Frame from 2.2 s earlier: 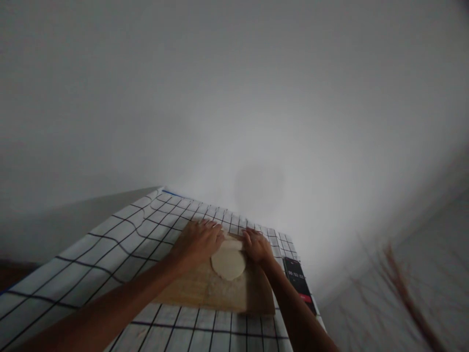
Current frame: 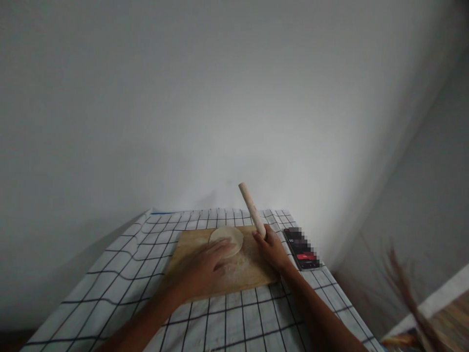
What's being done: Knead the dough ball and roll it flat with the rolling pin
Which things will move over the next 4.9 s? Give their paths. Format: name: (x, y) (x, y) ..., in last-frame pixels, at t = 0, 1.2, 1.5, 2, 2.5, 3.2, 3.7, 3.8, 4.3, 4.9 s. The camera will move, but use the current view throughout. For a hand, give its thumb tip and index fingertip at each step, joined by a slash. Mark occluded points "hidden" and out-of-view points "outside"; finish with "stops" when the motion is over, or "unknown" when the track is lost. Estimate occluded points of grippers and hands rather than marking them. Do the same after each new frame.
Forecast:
wooden rolling pin: (254, 214) (234, 256) (234, 258) (233, 258) (229, 262) (231, 253) (233, 253) (231, 257) (230, 261) (235, 252)
left hand: (228, 264)/(237, 245) (210, 243)/(218, 230) (208, 243)/(220, 231) (211, 244)/(220, 232) (212, 255)/(217, 241) (221, 237)/(224, 227) (218, 240)/(224, 230) (216, 245)/(222, 233) (215, 254)/(220, 239) (227, 226)/(230, 224)
right hand: (256, 232)/(258, 236) (243, 252)/(246, 260) (248, 247)/(245, 254) (250, 246)/(244, 244) (246, 252)/(241, 249) (247, 240)/(246, 240) (247, 244)/(243, 241) (246, 245)/(242, 241) (244, 246)/(242, 240) (250, 240)/(245, 240)

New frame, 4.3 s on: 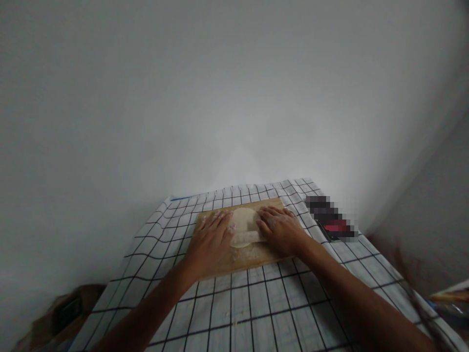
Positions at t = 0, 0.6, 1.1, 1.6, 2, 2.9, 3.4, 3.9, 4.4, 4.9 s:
wooden rolling pin: (248, 237) (253, 227) (248, 236) (251, 229) (249, 220) (250, 239) (247, 219) (246, 217) (248, 233) (241, 213)
left hand: (231, 231)/(235, 216) (240, 202)/(244, 199) (230, 233)/(233, 216) (233, 219)/(235, 207) (234, 211)/(234, 202) (232, 229)/(238, 213) (232, 216)/(233, 206) (231, 211)/(231, 201) (233, 228)/(235, 210) (228, 203)/(230, 200)
right hand: (259, 221)/(258, 215) (266, 214)/(261, 214) (260, 223)/(258, 219) (263, 209)/(263, 211) (260, 193)/(261, 196) (259, 237)/(260, 226) (256, 199)/(257, 201) (255, 198)/(255, 197) (257, 230)/(256, 220) (243, 191)/(246, 192)

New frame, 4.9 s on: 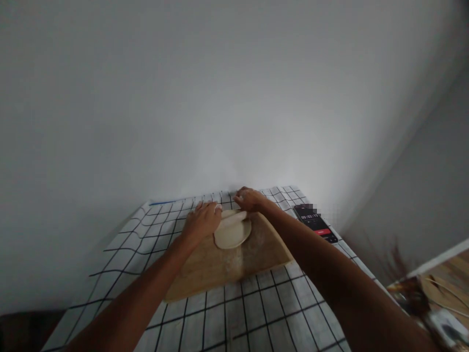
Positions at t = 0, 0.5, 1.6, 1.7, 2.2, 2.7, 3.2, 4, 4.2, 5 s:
flat round dough: (232, 230) (232, 230) (232, 230) (232, 230) (232, 230) (232, 230) (232, 230) hidden hidden (225, 244)
wooden rolling pin: (232, 220) (236, 223) (231, 220) (230, 218) (231, 219) (232, 238) (245, 241) (276, 197) (276, 196) (241, 235)
left hand: (219, 210)/(220, 206) (220, 215)/(220, 206) (219, 213)/(216, 216) (217, 210)/(215, 213) (214, 210)/(215, 204) (214, 242)/(217, 223) (164, 260)/(177, 242) unknown
right hand: (234, 198)/(237, 198) (244, 207)/(242, 204) (233, 200)/(238, 203) (231, 198)/(236, 200) (238, 203)/(240, 201) (243, 237)/(242, 222) (257, 247)/(253, 242) (281, 209)/(275, 218) (279, 211)/(275, 218) (250, 228)/(253, 225)

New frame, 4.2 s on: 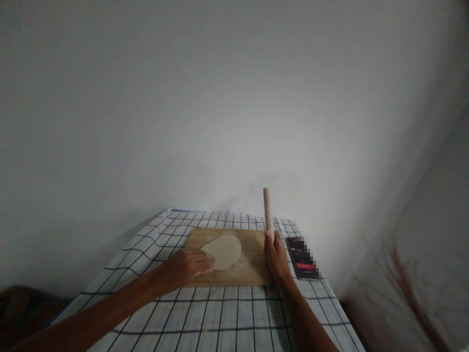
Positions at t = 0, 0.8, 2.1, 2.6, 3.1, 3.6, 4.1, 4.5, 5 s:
wooden rolling pin: (270, 222) (235, 251) (234, 247) (234, 244) (232, 258) (232, 237) (232, 247) (231, 262) (237, 237)
right hand: (269, 234)/(266, 241) (244, 244)/(247, 244) (244, 231)/(244, 230) (243, 228)/(243, 226) (244, 263)/(243, 245) (238, 218)/(240, 222) (244, 240)/(242, 235) (243, 282)/(240, 257) (247, 224)/(248, 230)

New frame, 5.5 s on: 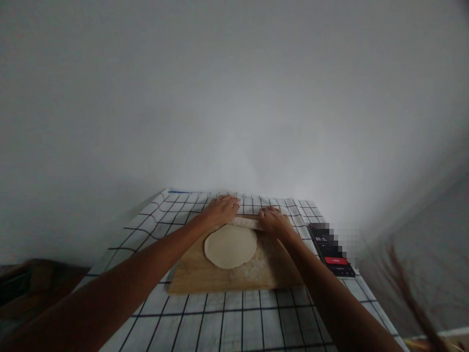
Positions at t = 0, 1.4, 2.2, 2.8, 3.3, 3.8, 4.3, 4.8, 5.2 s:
wooden rolling pin: (247, 223) (249, 238) (243, 262) (238, 242) (243, 232) (234, 276) (247, 237) (249, 230) (286, 207)
left hand: (236, 207)/(239, 203) (244, 221)/(249, 206) (230, 317)/(233, 272) (229, 230)/(232, 216) (232, 218)/(232, 206) (213, 276)/(229, 251) (241, 218)/(245, 216) (219, 190)/(227, 197) (227, 219)/(231, 219)
right hand: (262, 216)/(261, 218) (263, 240)/(257, 231) (258, 240)/(252, 231) (254, 224)/(250, 217) (257, 220)/(255, 213) (254, 300)/(253, 270) (263, 217)/(261, 216) (250, 235)/(262, 229) (284, 218)/(284, 228)

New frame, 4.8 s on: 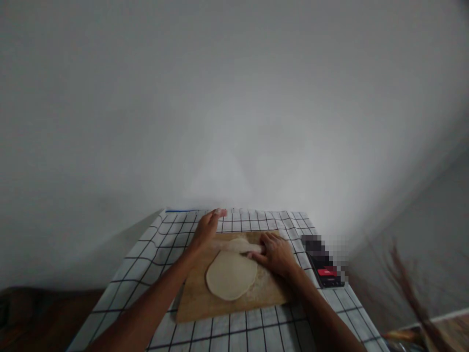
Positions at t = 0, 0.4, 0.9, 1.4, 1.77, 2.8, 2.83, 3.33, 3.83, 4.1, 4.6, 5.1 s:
flat round dough: (232, 272) (232, 268) (236, 271) (254, 260) (248, 257) (234, 221) (237, 227) (243, 260) (246, 265) (246, 265) (246, 259) (248, 261)
wooden rolling pin: (249, 247) (282, 224) (270, 229) (279, 223) (277, 223) (293, 215) (293, 216) (283, 218) (262, 256) (269, 260) (272, 219) (274, 222)
left hand: (219, 211)/(226, 215) (228, 239)/(231, 237) (242, 244)/(245, 243) (240, 254)/(239, 256) (236, 246)/(235, 248) (237, 241)/(245, 229) (240, 249)/(250, 237) (224, 277)/(231, 254) (229, 256)/(238, 245) (237, 257)/(243, 250) (259, 268)/(256, 270) (257, 265)/(251, 263)
right hand: (250, 253)/(261, 245) (281, 235)/(282, 243) (265, 245)/(262, 238) (271, 238)/(271, 242) (272, 236)/(269, 233) (283, 227)/(281, 229) (283, 227)/(281, 229) (280, 232)/(282, 238) (266, 267)/(278, 265) (278, 271)/(289, 272) (282, 233)/(283, 246) (286, 237)/(287, 250)

